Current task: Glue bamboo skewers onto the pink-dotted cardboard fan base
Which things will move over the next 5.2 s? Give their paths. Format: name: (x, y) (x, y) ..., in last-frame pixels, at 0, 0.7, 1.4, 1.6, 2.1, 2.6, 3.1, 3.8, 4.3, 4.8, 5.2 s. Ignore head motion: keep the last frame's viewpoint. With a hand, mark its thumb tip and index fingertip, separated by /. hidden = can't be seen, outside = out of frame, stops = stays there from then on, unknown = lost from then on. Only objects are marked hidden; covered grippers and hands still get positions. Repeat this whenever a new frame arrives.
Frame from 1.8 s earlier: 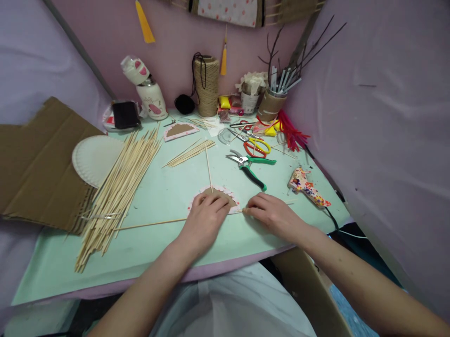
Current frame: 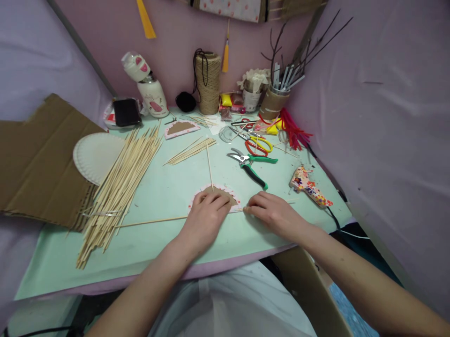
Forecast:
left hand: (225, 208)/(234, 207) (225, 209)/(233, 207) (225, 209)/(234, 207) (223, 208)/(234, 207) (224, 209)/(234, 207) (225, 209)/(234, 207) (224, 209)/(233, 207) (226, 209)/(235, 207) (225, 207)/(232, 205) (222, 204)/(229, 199) (222, 202)/(228, 196)
right hand: (253, 209)/(245, 212) (253, 209)/(245, 211) (253, 209)/(245, 211) (253, 209)/(245, 211) (252, 210)/(245, 212) (253, 209)/(245, 212) (255, 209)/(247, 209) (253, 206)/(252, 209) (254, 205)/(248, 205) (252, 199)/(246, 199) (251, 194)/(247, 194)

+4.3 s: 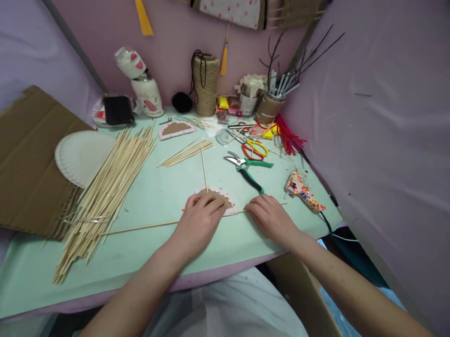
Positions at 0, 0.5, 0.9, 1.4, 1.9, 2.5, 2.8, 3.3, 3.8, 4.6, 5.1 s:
single bamboo skewer: hidden hidden hidden hidden hidden hidden hidden hidden hidden (234, 199) (244, 221)
left hand: (221, 213)/(229, 210) (219, 209)/(226, 204) (218, 208)/(225, 201) (218, 206)/(225, 200) (217, 208)/(223, 202) (181, 244)/(190, 237) (166, 210)/(176, 199) (174, 154)/(170, 150) (146, 137)/(142, 138) (222, 207)/(225, 183) (226, 219)/(232, 196)
right hand: (250, 210)/(245, 210) (249, 204)/(243, 203) (248, 199)/(243, 199) (259, 199)/(251, 196) (262, 205)/(257, 202) (259, 211)/(256, 207) (258, 211)/(256, 207) (261, 207)/(258, 204) (263, 204)/(258, 202) (246, 198)/(239, 193) (250, 215)/(243, 213)

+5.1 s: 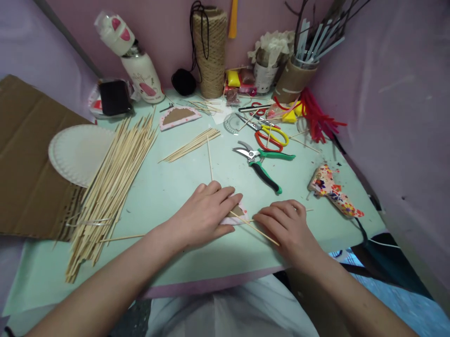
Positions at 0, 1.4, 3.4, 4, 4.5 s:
single bamboo skewer: (255, 228) (305, 305) (161, 230) (181, 108) (187, 135)
floral hot glue gun: (332, 191) (332, 191) hidden (299, 207) (254, 197)
left hand: (233, 225)/(241, 197) (236, 273)/(250, 269) (165, 229)/(158, 215) (209, 158)/(206, 147) (195, 169)/(200, 159)
right hand: (263, 221)/(254, 218) (303, 299)/(297, 274) unknown

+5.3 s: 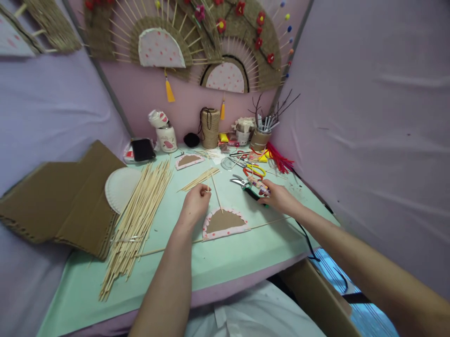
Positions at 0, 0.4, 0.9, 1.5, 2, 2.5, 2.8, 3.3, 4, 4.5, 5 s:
single bamboo skewer: (208, 189) (208, 190) (209, 190) (209, 190) hidden hidden hidden hidden (238, 190) (234, 185) (224, 175)
floral hot glue gun: (257, 186) (253, 189) (261, 173) (259, 174) (252, 183) (297, 175) (323, 187) (352, 199) (325, 195) (314, 198) (301, 198)
green-handled pruning shears: (246, 184) (246, 184) (243, 186) (243, 189) (242, 193) (248, 188) (246, 186) (250, 192) (247, 187) (245, 185) (244, 184)
left hand: (208, 195)/(210, 192) (208, 195)/(210, 192) (209, 194)/(211, 193) (209, 194)/(212, 193) (207, 192)/(209, 192) (234, 186)/(232, 188) (240, 192)/(235, 186) (248, 184)/(248, 178) (233, 193)/(232, 190) (231, 185)/(230, 179) unknown
right hand: (260, 200)/(259, 188) (257, 200)/(254, 190) (260, 182)/(260, 178) (261, 186)/(259, 180) (254, 192)/(250, 188) (285, 188)/(284, 185) (304, 199)/(302, 198) (323, 207)/(320, 206) (304, 206)/(303, 208) (297, 209)/(295, 213) (288, 208)/(287, 212)

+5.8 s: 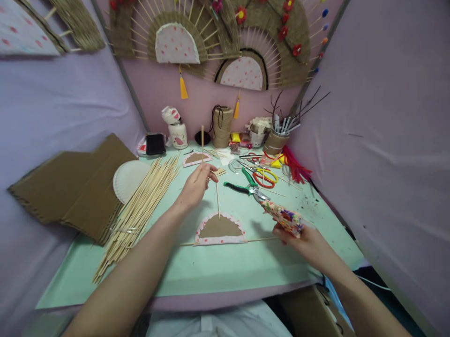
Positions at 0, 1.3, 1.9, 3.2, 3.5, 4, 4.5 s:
single bamboo skewer: (202, 150) (208, 212) stops
floral hot glue gun: (283, 217) (237, 214) (233, 214) (234, 212) (234, 211) (234, 210) (237, 205)
left hand: (207, 165)/(216, 171) (215, 204)/(208, 211) stops
right hand: (277, 229)/(277, 233) (232, 224)/(247, 231) (231, 224)/(248, 232) (231, 221)/(251, 235) (233, 220)/(251, 236) (231, 221)/(249, 232) (233, 216)/(249, 224)

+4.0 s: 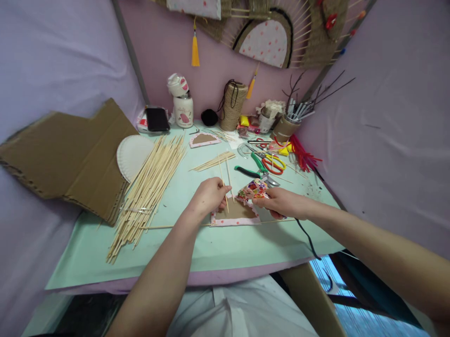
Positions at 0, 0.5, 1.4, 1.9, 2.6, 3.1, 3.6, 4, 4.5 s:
single bamboo skewer: (226, 194) (225, 194) (234, 193) (245, 178) (242, 181) stops
floral hot glue gun: (254, 192) (256, 187) (316, 194) (319, 197) stops
left hand: (230, 187)/(225, 193) (230, 187)/(225, 192) (242, 185)/(233, 191) (250, 178)/(244, 185) (227, 191)/(226, 194) (225, 209)/(224, 200) stops
right hand: (250, 202)/(269, 213) (251, 197)/(269, 206) (317, 193)/(321, 184) (246, 170)/(247, 173) (239, 178)/(244, 178) (236, 179)/(242, 178) stops

